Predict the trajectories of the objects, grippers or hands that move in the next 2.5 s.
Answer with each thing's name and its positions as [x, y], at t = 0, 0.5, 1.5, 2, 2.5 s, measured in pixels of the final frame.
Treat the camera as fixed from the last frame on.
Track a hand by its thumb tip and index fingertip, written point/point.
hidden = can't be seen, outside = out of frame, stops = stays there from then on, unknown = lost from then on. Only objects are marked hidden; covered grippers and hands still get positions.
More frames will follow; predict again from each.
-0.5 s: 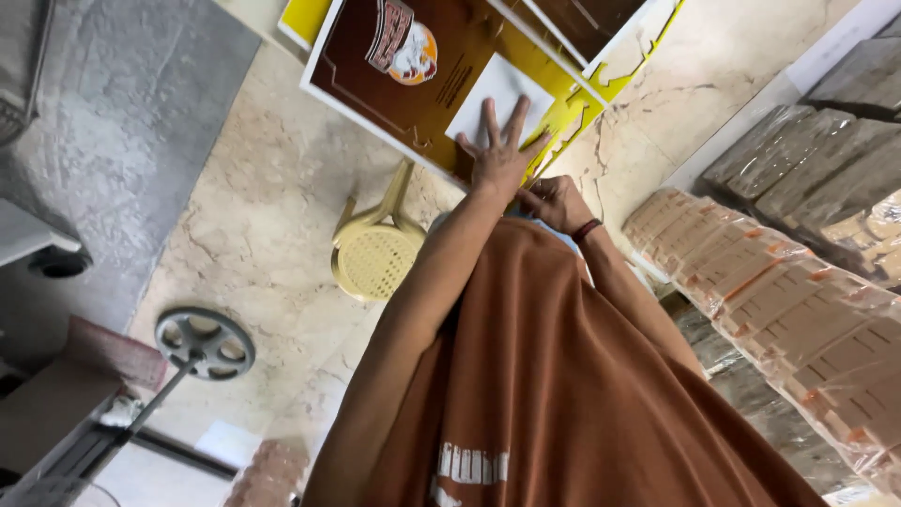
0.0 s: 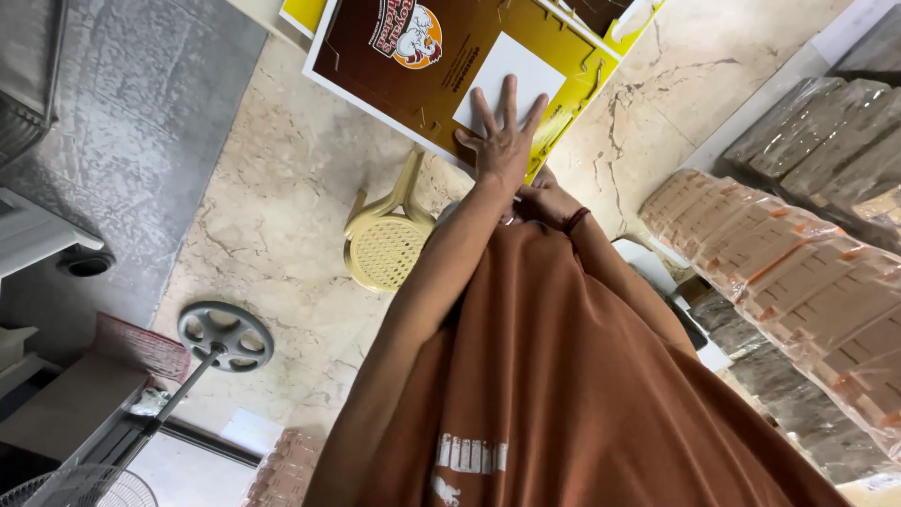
brown and yellow printed die-cut cardboard sheets: [542, 14] [550, 12] outside stops
left hand: [500, 141]/[544, 95] [496, 152]/[543, 102] [525, 155]/[515, 130] outside [528, 70]/[487, 63]
right hand: [509, 190]/[513, 182] [504, 179]/[499, 189] [635, 170]/[633, 163] [772, 134]/[758, 130] outside

